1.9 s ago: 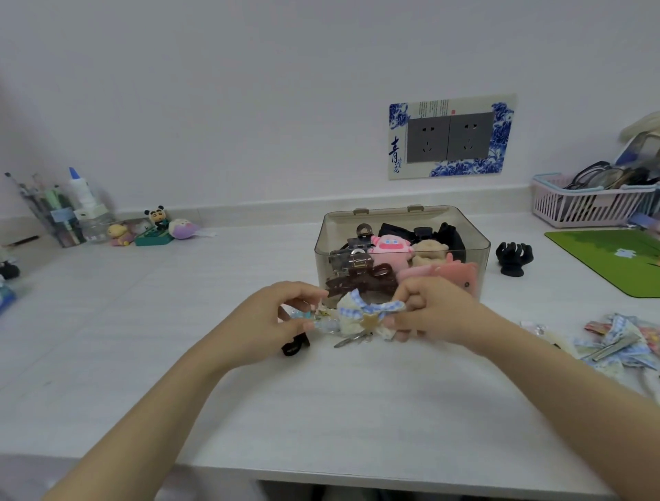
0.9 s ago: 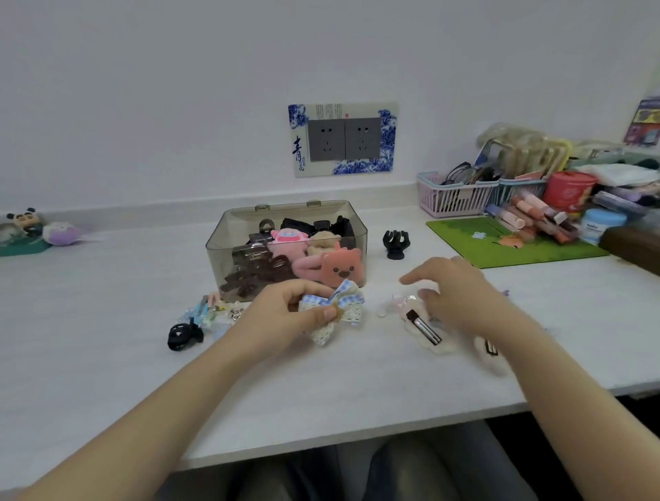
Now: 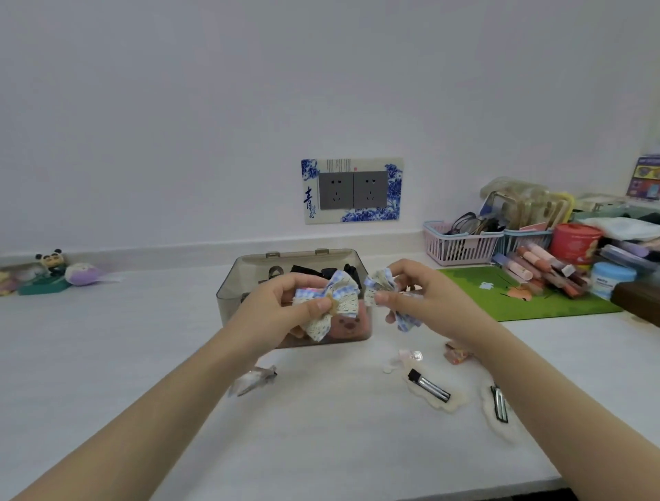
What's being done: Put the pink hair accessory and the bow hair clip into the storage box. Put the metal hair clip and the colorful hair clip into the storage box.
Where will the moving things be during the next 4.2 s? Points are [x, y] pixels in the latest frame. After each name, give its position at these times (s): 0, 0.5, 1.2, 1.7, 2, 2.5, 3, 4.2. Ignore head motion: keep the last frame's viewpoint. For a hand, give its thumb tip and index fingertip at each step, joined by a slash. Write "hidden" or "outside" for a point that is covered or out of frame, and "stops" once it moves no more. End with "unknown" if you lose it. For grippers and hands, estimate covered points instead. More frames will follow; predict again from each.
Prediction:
blue gingham bow clip with a star: [329, 302] [293, 248] [306, 272] stops
blue gingham bow clip: [392, 296] [319, 246] [323, 269] [322, 266] [329, 268] stops
silver metal hair clips: [256, 379] [256, 379] [256, 379] [256, 379] [256, 379] [256, 379] [270, 378] [277, 321]
left hand: [329, 303]/[331, 286] [288, 249]/[289, 243] [301, 268]/[302, 262] [292, 254]/[297, 260] [283, 253]/[293, 258] [253, 367]/[267, 347] [263, 371]/[266, 361] [270, 318]/[282, 315]
right hand: [370, 295]/[377, 285] [328, 239]/[317, 239] [330, 263]/[324, 257] [326, 259]/[317, 251] [316, 262]/[300, 252] [252, 366]/[250, 346] [266, 369]/[270, 360] [287, 316]/[276, 307]

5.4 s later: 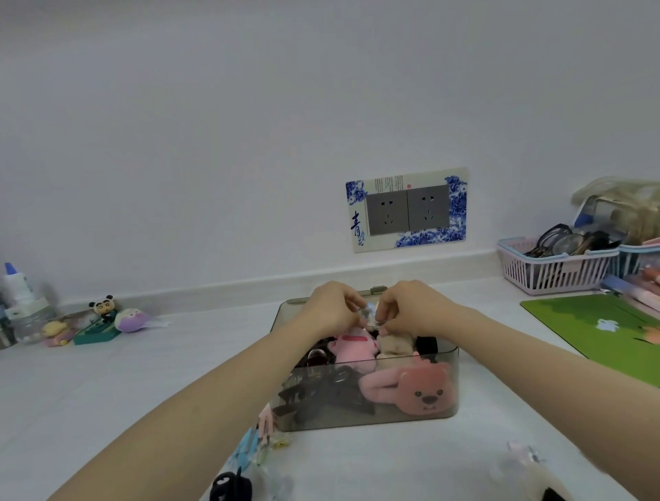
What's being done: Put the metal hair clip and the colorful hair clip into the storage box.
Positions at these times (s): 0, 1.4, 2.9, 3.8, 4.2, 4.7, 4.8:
bunch of small jeweled hair clips: hidden [284, 473] [340, 447] [360, 366] [364, 381] [369, 384] [369, 386]
flat pink hair clip: [265, 421] [265, 421] hidden hidden hidden [300, 440] [289, 422]
left hand: [365, 321]/[367, 308] [233, 459]/[278, 450] [283, 495]/[285, 484] [304, 461]/[289, 440] [311, 477]/[306, 459] [269, 440]/[290, 430] [262, 430]/[285, 416]
right hand: [380, 329]/[377, 321] [292, 459]/[259, 452] [320, 447]/[316, 454] [335, 345]/[321, 362] [339, 356]/[325, 377] [345, 360]/[328, 378] [345, 360]/[328, 378]

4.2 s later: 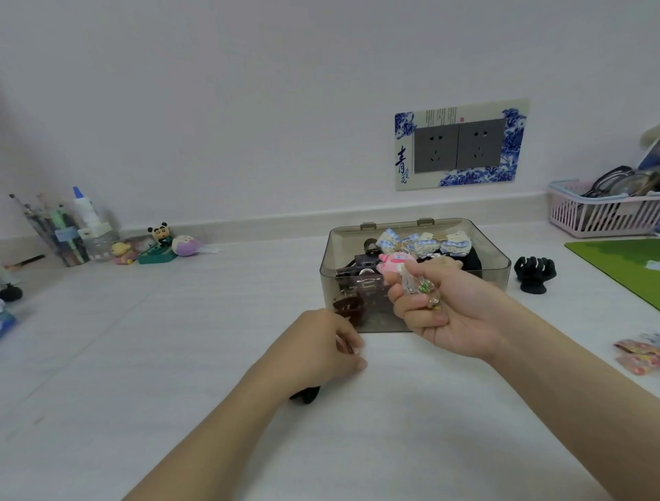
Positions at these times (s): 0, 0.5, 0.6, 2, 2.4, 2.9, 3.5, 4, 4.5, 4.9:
bunch of small jeweled hair clips: [421, 287] [426, 290] [427, 292] [420, 295] [434, 237] [455, 228] [442, 245] [432, 259] stops
flat pink hair clip: hidden [359, 334] [349, 319] hidden hidden [384, 257] [385, 266] [385, 266] hidden hidden
flat blue hair clip: [326, 376] [326, 376] [326, 376] [340, 357] [373, 256] [405, 260] [413, 268] stops
small black claw clip: [306, 395] [306, 395] [306, 395] [306, 395] [306, 395] [306, 395] [306, 395] [306, 395] [306, 395] [299, 373]
left hand: [368, 362]/[362, 350] [332, 331]/[350, 325] [326, 323]/[346, 314] [357, 335]/[363, 327] [379, 229]/[388, 223] [399, 244]/[414, 246] [379, 231]/[390, 229] [368, 229]/[390, 223] [322, 341]/[332, 320] [319, 374]/[324, 345]
right hand: [399, 266]/[388, 280] [404, 269]/[390, 280] [404, 269]/[390, 281] [399, 271]/[387, 285] [412, 219]/[404, 230] [439, 213]/[432, 228] [407, 243]/[415, 252] [415, 219]/[410, 229] [375, 317]/[358, 327] [368, 352]/[353, 365]

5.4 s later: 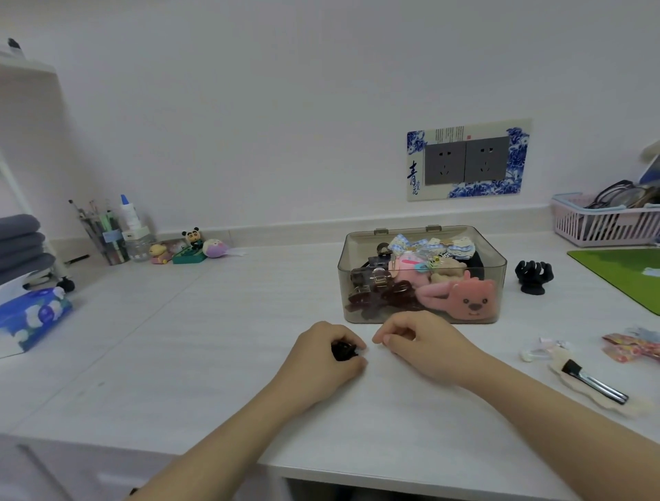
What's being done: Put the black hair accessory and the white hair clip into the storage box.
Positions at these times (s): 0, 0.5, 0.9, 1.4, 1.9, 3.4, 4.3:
small black claw clip: [343, 350] [383, 265] [407, 265] [431, 265] stops
white wavy hair clip: [595, 383] [595, 383] [595, 383] [595, 383] [601, 361] outside [546, 261]
white wavy hair clip: hidden outside outside outside hidden outside [533, 258]
small pale pink hair clip: [544, 348] [544, 348] [544, 348] [544, 348] [531, 344] [569, 362] [462, 246]
left hand: [365, 354]/[369, 343] [412, 267]/[415, 259] [456, 264]/[454, 263] [545, 308]/[552, 305] [519, 346]/[541, 333] [608, 380]/[618, 369] [484, 251]/[496, 238]
right hand: [385, 335]/[371, 343] [444, 272]/[427, 269] [488, 257]/[471, 247] [550, 351]/[541, 332] [583, 361]/[582, 345] [635, 364]/[626, 344] [514, 263]/[510, 254]

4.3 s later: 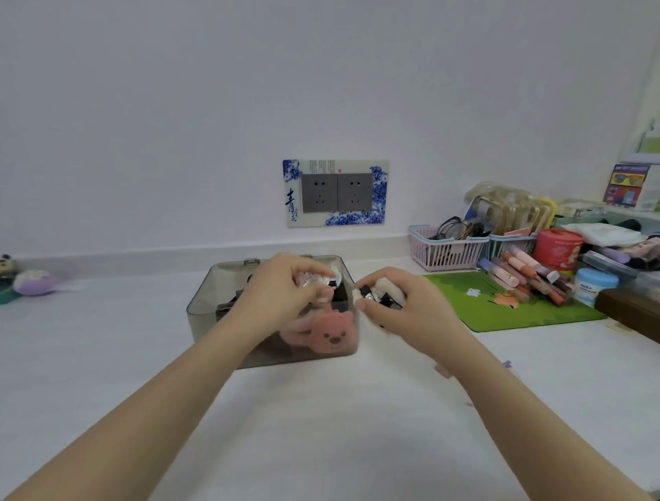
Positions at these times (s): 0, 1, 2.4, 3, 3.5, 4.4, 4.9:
large black claw clip: hidden hidden [414, 310] [409, 306] [299, 258] [259, 283] [269, 296]
white wavy hair clip: [384, 296] [329, 287] [319, 289] stops
white wavy hair clip: [369, 296] [335, 288] stops
small pale pink hair clip: [318, 281] hidden hidden hidden hidden [264, 322] [264, 322]
colorful pink floral bow clip: hidden hidden [452, 361] [460, 337] [391, 282] [306, 310] [306, 325]
left hand: [334, 287]/[343, 275] [309, 271]/[317, 264] [414, 311]/[418, 296] [417, 308]/[423, 288] [308, 259]/[313, 238] [259, 268]/[271, 259] [255, 273]/[274, 279]
right hand: [358, 300]/[355, 291] [337, 264]/[327, 257] [441, 360]/[436, 333] [446, 338]/[438, 319] [381, 284]/[376, 269] [298, 284]/[295, 295] [307, 261]/[307, 279]

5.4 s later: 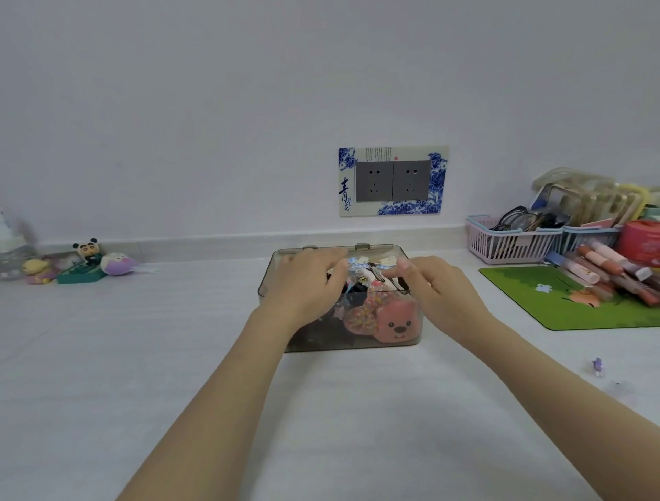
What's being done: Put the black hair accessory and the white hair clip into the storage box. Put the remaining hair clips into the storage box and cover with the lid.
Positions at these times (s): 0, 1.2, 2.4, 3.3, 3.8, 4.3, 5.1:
thin cream bow-shaped clip: hidden [568, 381] [372, 262] [296, 288] stops
tiny purple hair clip: [597, 366] [607, 376] [445, 295] hidden hidden hidden hidden
translucent storage box lid: hidden hidden hidden [338, 251] [337, 250] [331, 227] [333, 218]
left hand: [343, 257]/[347, 258] [618, 402]/[605, 376] [377, 265]/[380, 259] [292, 232]/[293, 233] [290, 232]/[284, 241] [282, 237]/[283, 240] [237, 222]/[273, 231]
right hand: [402, 251]/[389, 274] [602, 387]/[579, 357] [444, 296]/[443, 292] [376, 245]/[381, 231] [371, 232]/[381, 239] [378, 226]/[384, 232] [417, 212]/[395, 231]

